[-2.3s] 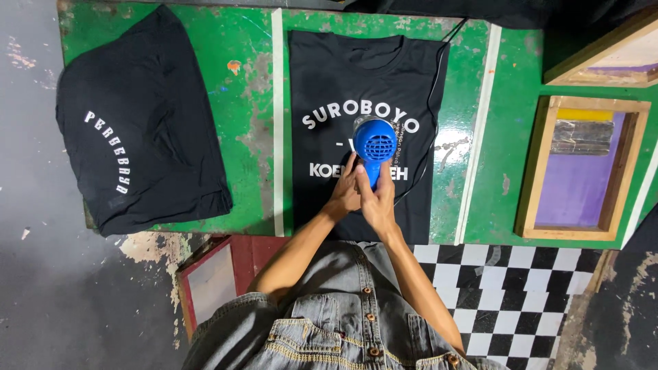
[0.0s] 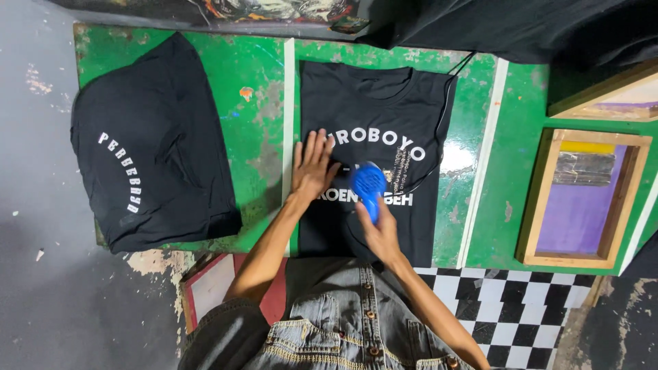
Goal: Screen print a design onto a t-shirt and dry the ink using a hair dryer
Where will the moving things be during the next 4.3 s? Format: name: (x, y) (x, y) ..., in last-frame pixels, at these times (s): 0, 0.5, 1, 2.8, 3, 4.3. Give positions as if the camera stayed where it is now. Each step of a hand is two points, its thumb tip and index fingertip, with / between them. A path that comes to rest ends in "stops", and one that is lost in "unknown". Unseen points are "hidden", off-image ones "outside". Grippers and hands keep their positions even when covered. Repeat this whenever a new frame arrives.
blue and white hair dryer: (368, 185) (379, 187) (401, 189) (429, 161) (426, 204) (435, 197)
left hand: (340, 167)/(331, 137) (363, 181)/(367, 153) (349, 165)/(342, 135) (384, 183)/(388, 158) (380, 157)/(376, 129) (407, 183)/(405, 154)
right hand: (354, 206)/(359, 204) (367, 206)/(370, 209) (386, 206)/(390, 211) (415, 184)/(418, 184) (414, 222)/(417, 224) (424, 215)/(427, 218)

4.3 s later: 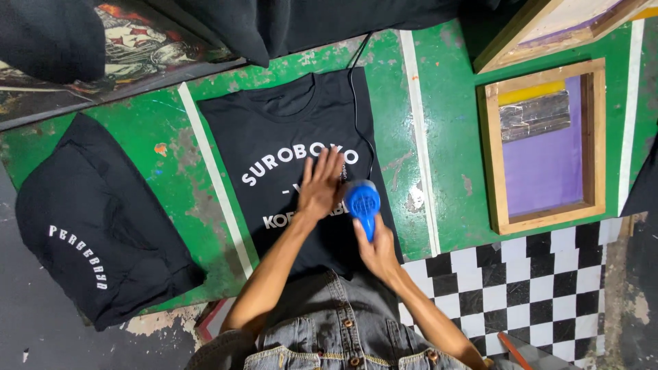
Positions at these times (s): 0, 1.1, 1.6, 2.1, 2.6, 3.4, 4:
blue and white hair dryer: (362, 201) (356, 209) (351, 228) (358, 244) (341, 247) (323, 206) (340, 242)
left hand: (349, 187)/(341, 157) (346, 214)/(350, 184) (320, 211)/(306, 186) (352, 247)/(345, 219) (336, 239)/(326, 211) (350, 244)/(346, 218) (325, 230)/(314, 204)
right hand: (353, 224)/(359, 226) (346, 234)/(354, 235) (343, 252)/(350, 249) (349, 266)/(353, 261) (334, 272)/(339, 266) (315, 234)/(321, 233) (335, 266)/(342, 262)

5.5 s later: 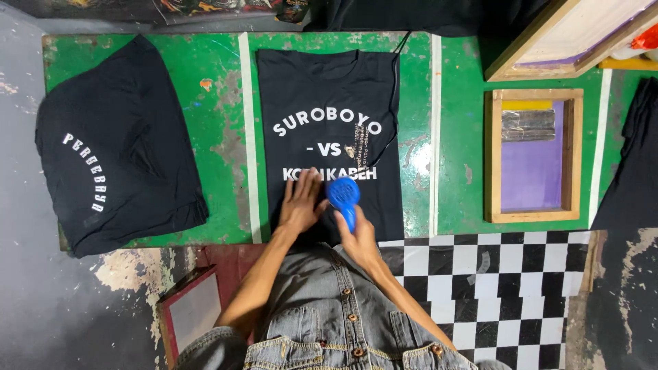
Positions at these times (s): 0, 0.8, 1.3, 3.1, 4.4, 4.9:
blue and white hair dryer: (343, 194) (300, 166) (371, 226) (344, 191) (439, 204) (452, 106)
left hand: (325, 202)/(319, 181) (316, 195)/(326, 175) (300, 191)/(288, 167) (321, 187)/(318, 160) (339, 172)/(333, 156) (414, 156)/(407, 152)
right hand: (334, 217)/(338, 213) (297, 189)/(303, 181) (360, 246)/(365, 245) (335, 209)/(342, 202) (431, 220)/(431, 216) (455, 126)/(459, 118)

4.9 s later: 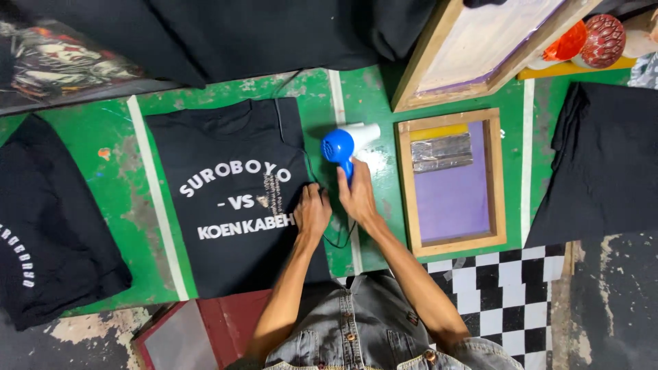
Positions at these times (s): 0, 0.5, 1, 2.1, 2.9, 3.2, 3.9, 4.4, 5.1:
blue and white hair dryer: (342, 145) (349, 92) (349, 52) stops
black t-shirt with SUROBOYO print: (236, 197) (236, 197) (236, 197) (236, 197) (231, 183) (233, 178) (344, 283) (492, 330) (581, 255)
left hand: (326, 192)/(319, 189) (342, 139)/(342, 126) (346, 155)/(337, 134) (319, 311)/(313, 298) (160, 207)/(150, 196) (176, 199)/(169, 194) (246, 290)/(236, 302) (454, 335)/(453, 331) (595, 268)/(590, 243)
right hand: (339, 170)/(347, 159) (347, 116)/(357, 106) (348, 138)/(365, 117) (348, 299)/(349, 287) (278, 175)/(297, 169) (278, 183)/(286, 185) (439, 342)/(440, 329) outside outside

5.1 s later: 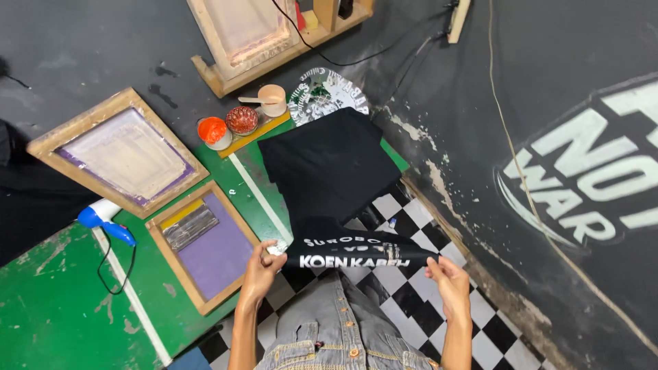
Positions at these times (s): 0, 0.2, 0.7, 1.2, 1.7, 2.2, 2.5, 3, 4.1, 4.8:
black t-shirt with SUROBOYO print: (355, 252) (370, 229) (223, 179) stops
left hand: (284, 258)/(277, 243) (301, 247)/(295, 228) (318, 140)/(302, 135) (347, 195)/(351, 194) (281, 266)/(287, 258) outside outside outside outside outside
right hand: (431, 263)/(428, 263) (443, 228)/(448, 220) (412, 102)/(413, 94) (382, 159)/(375, 157) (310, 188)/(321, 193) (220, 327)/(227, 325) outside outside outside outside

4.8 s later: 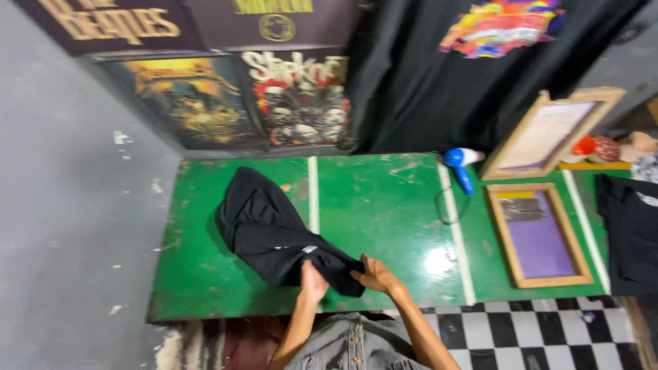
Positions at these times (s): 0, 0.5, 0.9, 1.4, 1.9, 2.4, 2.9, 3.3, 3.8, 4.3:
black t-shirt with PERSEBAYA print: (280, 236) (439, 247) (445, 224) (447, 230) (466, 230) (471, 218) (490, 226) (504, 232) (479, 228) (495, 231)
left hand: (317, 256)/(328, 253) (431, 258)/(435, 271) (411, 219)/(407, 220) (428, 228)/(422, 224) (467, 235)/(455, 204) (472, 196)/(471, 178) (490, 191)/(486, 185) (500, 208)/(491, 219) (457, 189)/(446, 172) (490, 202)/(482, 205)
right hand: (351, 274)/(362, 268) (482, 252)/(484, 265) (477, 223)/(470, 200) (464, 248)/(466, 227) (473, 224)/(470, 230) (478, 230)/(487, 235) (493, 214)/(493, 220) (505, 224)/(503, 229) (497, 236)/(498, 235) (495, 231)/(500, 233)

